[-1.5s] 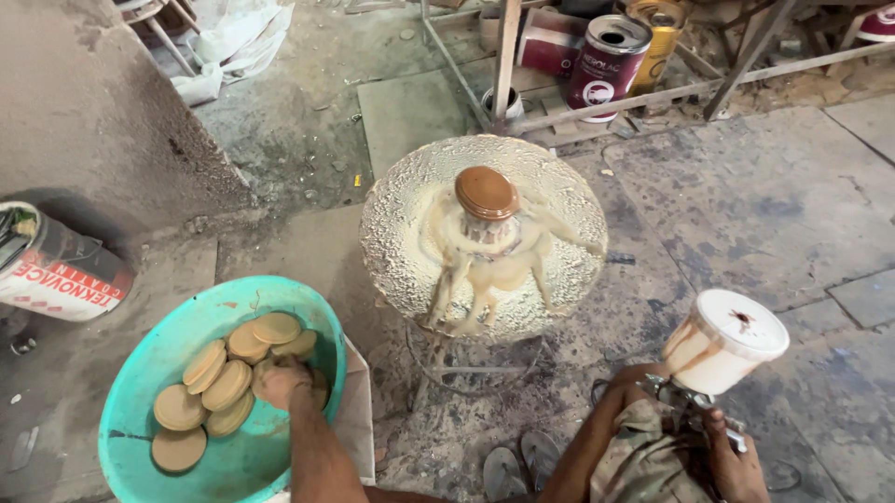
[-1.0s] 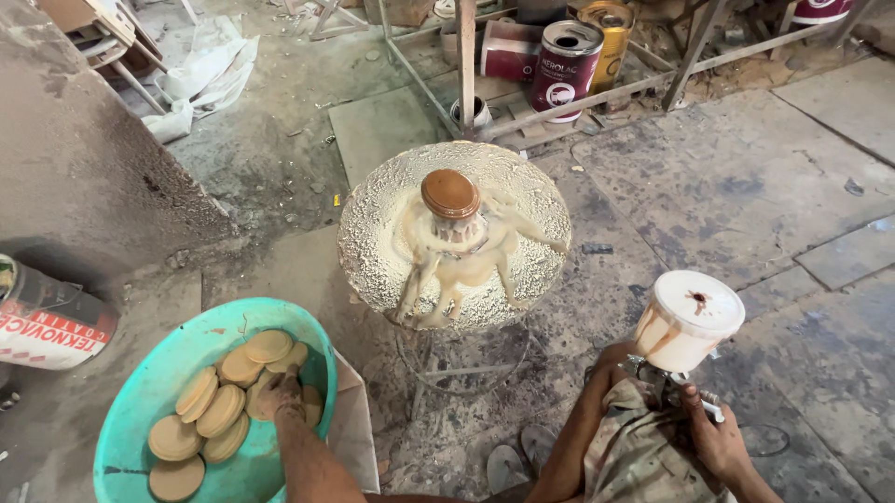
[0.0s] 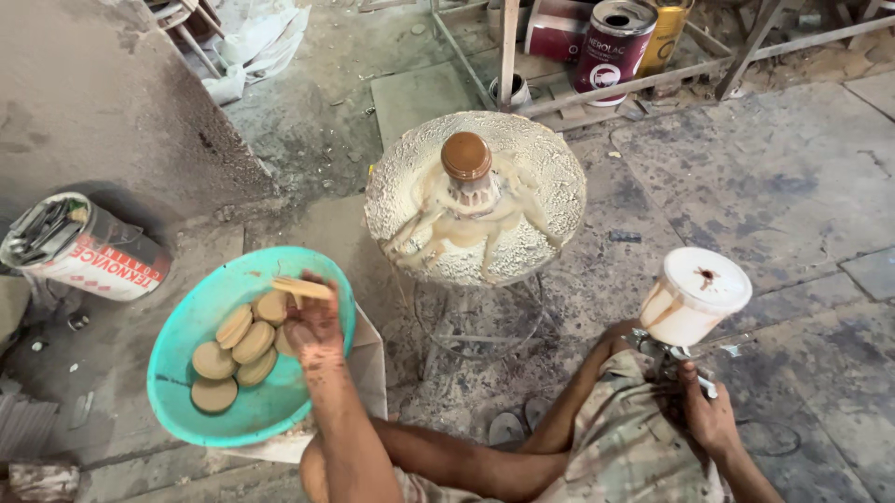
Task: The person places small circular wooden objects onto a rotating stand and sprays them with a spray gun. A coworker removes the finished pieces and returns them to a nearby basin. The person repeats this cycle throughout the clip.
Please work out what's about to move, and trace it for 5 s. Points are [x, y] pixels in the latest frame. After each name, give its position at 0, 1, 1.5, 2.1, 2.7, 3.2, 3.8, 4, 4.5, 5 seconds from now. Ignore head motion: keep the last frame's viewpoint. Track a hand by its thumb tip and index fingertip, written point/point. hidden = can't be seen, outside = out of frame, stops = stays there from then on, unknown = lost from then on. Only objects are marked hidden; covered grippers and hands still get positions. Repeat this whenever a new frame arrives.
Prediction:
spray gun with white cup: [685, 321] [641, 332] [643, 333] [648, 332] [651, 332] [651, 335] [810, 285] [882, 263] [872, 233] [880, 219]
round wooden disc: [302, 288] [466, 374] [438, 371] [418, 299] [412, 237] [459, 159] stops
left hand: [259, 306]/[287, 281] [446, 362]/[451, 357] [412, 366]/[416, 357] [409, 325]/[391, 302] [402, 272]/[369, 232] [447, 167]/[431, 158] [452, 311]/[423, 293] [471, 313]/[436, 288] [538, 324]/[514, 291] [466, 297]/[416, 268]
right hand: [687, 364]/[682, 392] [664, 369]/[665, 383] [659, 372]/[662, 391] [661, 372]/[662, 389] [664, 372]/[668, 383] [663, 374]/[664, 388] [812, 340]/[765, 340] outside/[810, 295] outside/[817, 280] outside/[825, 294]

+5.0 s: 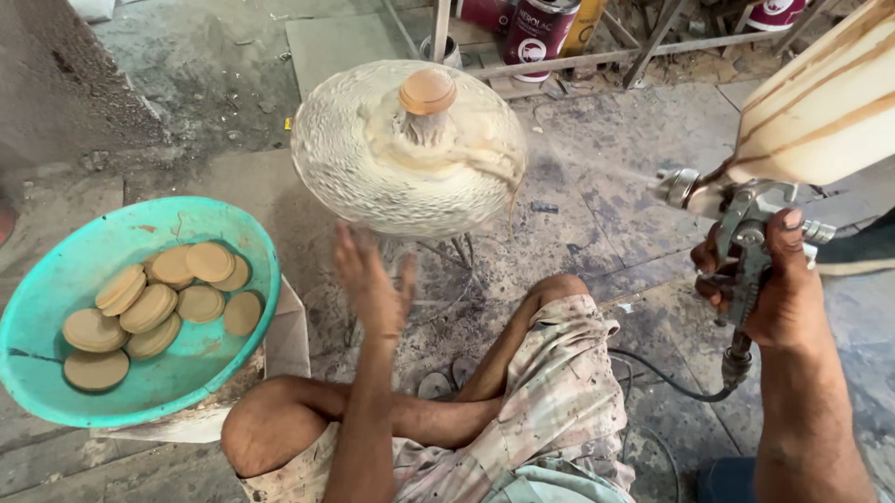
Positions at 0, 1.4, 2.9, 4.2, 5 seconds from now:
spray gun with white cup: [780, 175] [740, 124] hidden hidden hidden
round wooden disc: [242, 313] [242, 313] [239, 313] hidden [440, 313]
left hand: [409, 252]/[356, 220] [449, 278]/[415, 238] [255, 293]/[227, 294] [427, 289]/[429, 286] [437, 285]/[445, 286]
right hand: [802, 221]/[731, 241] [767, 141]/[684, 146] [374, 386]/[383, 386] [418, 320]/[426, 328] [471, 312]/[477, 326]

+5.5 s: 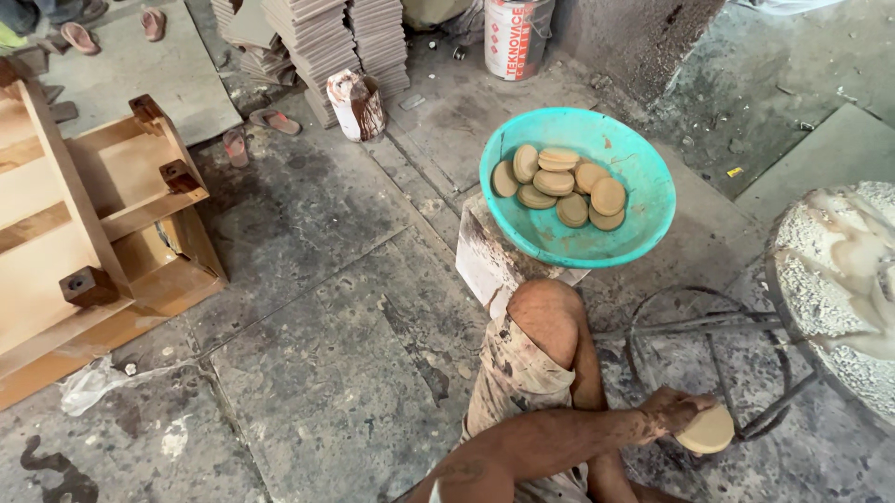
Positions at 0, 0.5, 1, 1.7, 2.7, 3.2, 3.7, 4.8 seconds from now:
paint-crusted round turntable: [840, 293] [840, 293] [840, 293] [840, 293] outside outside outside outside
round wooden disc: [705, 428] [714, 433] [701, 437] outside outside stops
left hand: [728, 398]/[727, 408] [695, 428]/[726, 415] [679, 434]/[695, 418] [843, 302]/[835, 252] [765, 324]/[769, 293] [786, 435]/[807, 374] [786, 378]/[809, 341] [749, 357]/[770, 307]

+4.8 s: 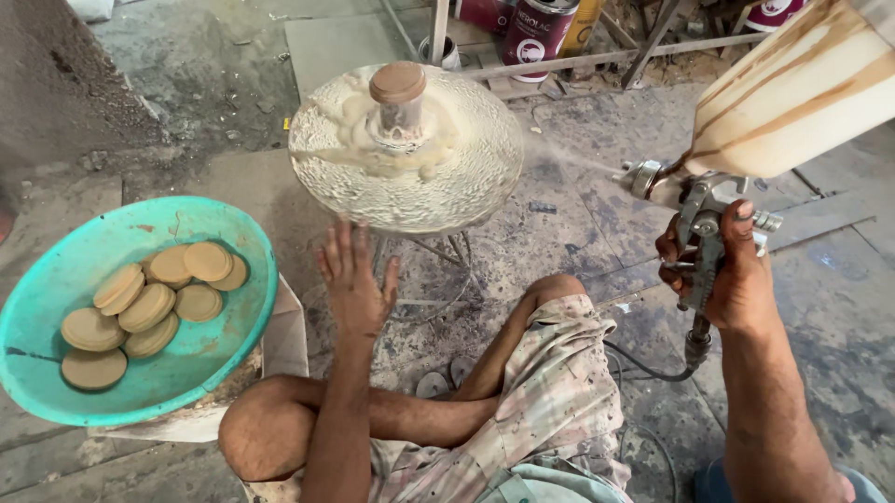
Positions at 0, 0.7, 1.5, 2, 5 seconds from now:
spray gun with white cup: [741, 161] [719, 70] [657, 171] [622, 271] [576, 249]
round wooden disc: [199, 303] [199, 303] [199, 303] [197, 298] [232, 292]
left hand: [394, 258]/[362, 222] [419, 265]/[389, 231] [296, 233]/[247, 219] [239, 285]/[189, 288] [226, 305]/[233, 283]
right hand: [757, 207]/[687, 235] [772, 61]/[684, 88] [664, 210]/[620, 216] [621, 308]/[605, 321] [552, 274]/[550, 272]

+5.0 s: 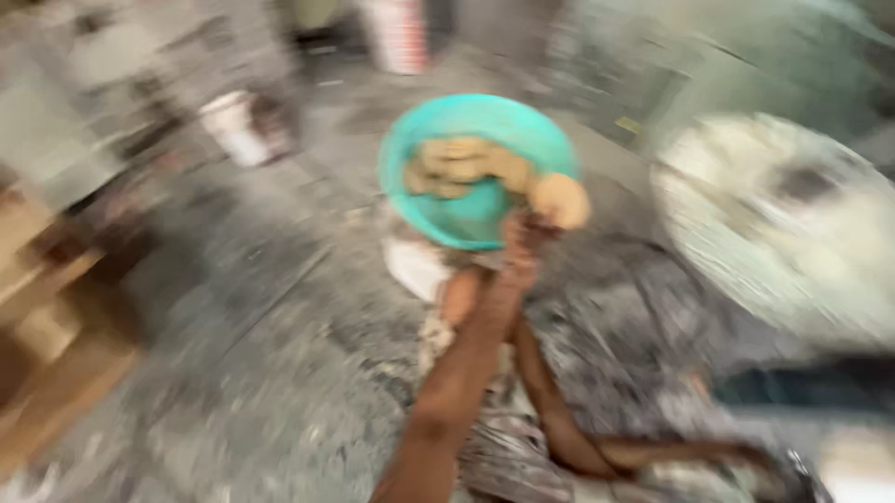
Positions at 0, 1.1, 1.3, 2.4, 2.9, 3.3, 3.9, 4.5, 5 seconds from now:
spray gun with white cup: [853, 472] outside outside outside outside outside outside outside outside
round wooden disc: [559, 203] [862, 175] stops
left hand: [530, 208]/[544, 199] [805, 158]/[768, 133] [677, 198]/[664, 175] [732, 390]/[750, 329] [663, 269]/[657, 223] [672, 303]/[685, 257] [692, 343]/[711, 302] [682, 315]/[696, 268] [548, 186]/[527, 156]
right hand: [791, 460]/[786, 456] outside outside outside outside outside outside outside outside

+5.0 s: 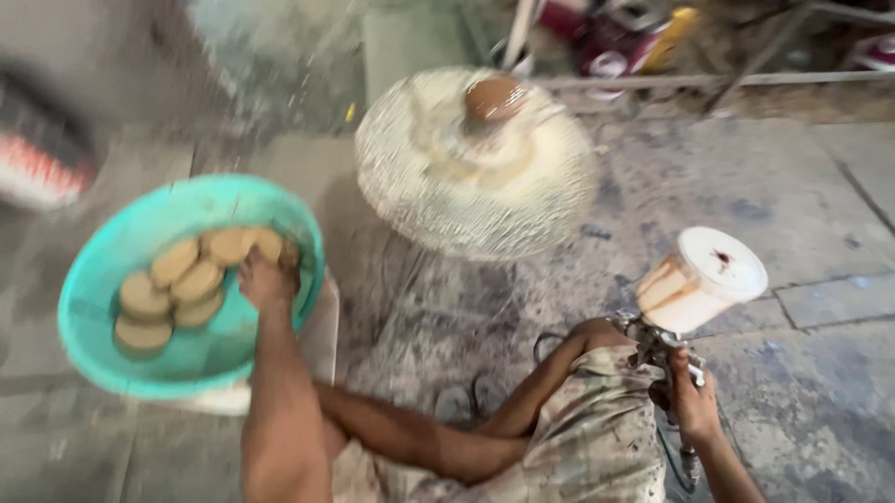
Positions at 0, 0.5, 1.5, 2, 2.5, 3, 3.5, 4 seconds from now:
spray gun with white cup: [685, 305] [673, 327] [645, 325] [627, 312] [632, 311] [630, 309] [641, 314] [652, 330]
round wooden disc: [263, 243] [261, 242] [238, 211] [434, 470] outside outside [457, 302] [449, 100]
left hand: [292, 243]/[248, 230] [285, 244]/[246, 231] [225, 207]/[223, 192] [420, 488]/[430, 434] outside/[472, 468] outside/[457, 478] [442, 276]/[475, 295] [441, 98]/[422, 88]
right hand: [681, 350]/[661, 371] [665, 369]/[652, 390] [642, 366]/[629, 381] [634, 356]/[622, 376] [635, 356]/[624, 379] [637, 355]/[621, 377] [643, 362]/[629, 381] [648, 369]/[629, 391]

